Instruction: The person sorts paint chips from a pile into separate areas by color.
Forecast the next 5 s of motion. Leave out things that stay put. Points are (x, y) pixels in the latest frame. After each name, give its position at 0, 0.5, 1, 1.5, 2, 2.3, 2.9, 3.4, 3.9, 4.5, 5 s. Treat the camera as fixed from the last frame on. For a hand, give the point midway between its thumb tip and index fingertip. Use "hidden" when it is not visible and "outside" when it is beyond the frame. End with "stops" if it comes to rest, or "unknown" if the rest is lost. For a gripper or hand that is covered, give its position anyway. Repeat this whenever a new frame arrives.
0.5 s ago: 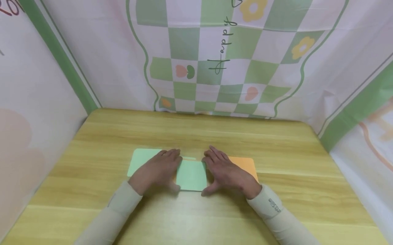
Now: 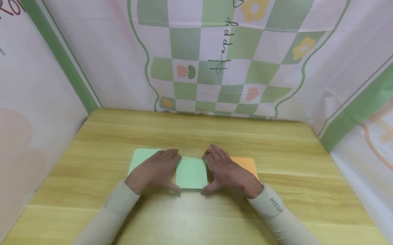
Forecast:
green paint chip: (192, 173) (187, 168) (172, 163) (154, 157) (139, 159) (135, 157) (131, 159) (130, 162) (130, 164) (135, 160) (135, 160)
left hand: (189, 174) (185, 170) (174, 163) (161, 158) (151, 158) (148, 157) (144, 159) (143, 161) (144, 161) (154, 160) (172, 166)
right hand: (211, 175) (207, 170) (198, 165) (184, 160) (172, 159) (168, 158) (165, 160) (165, 162) (165, 163) (175, 160) (193, 168)

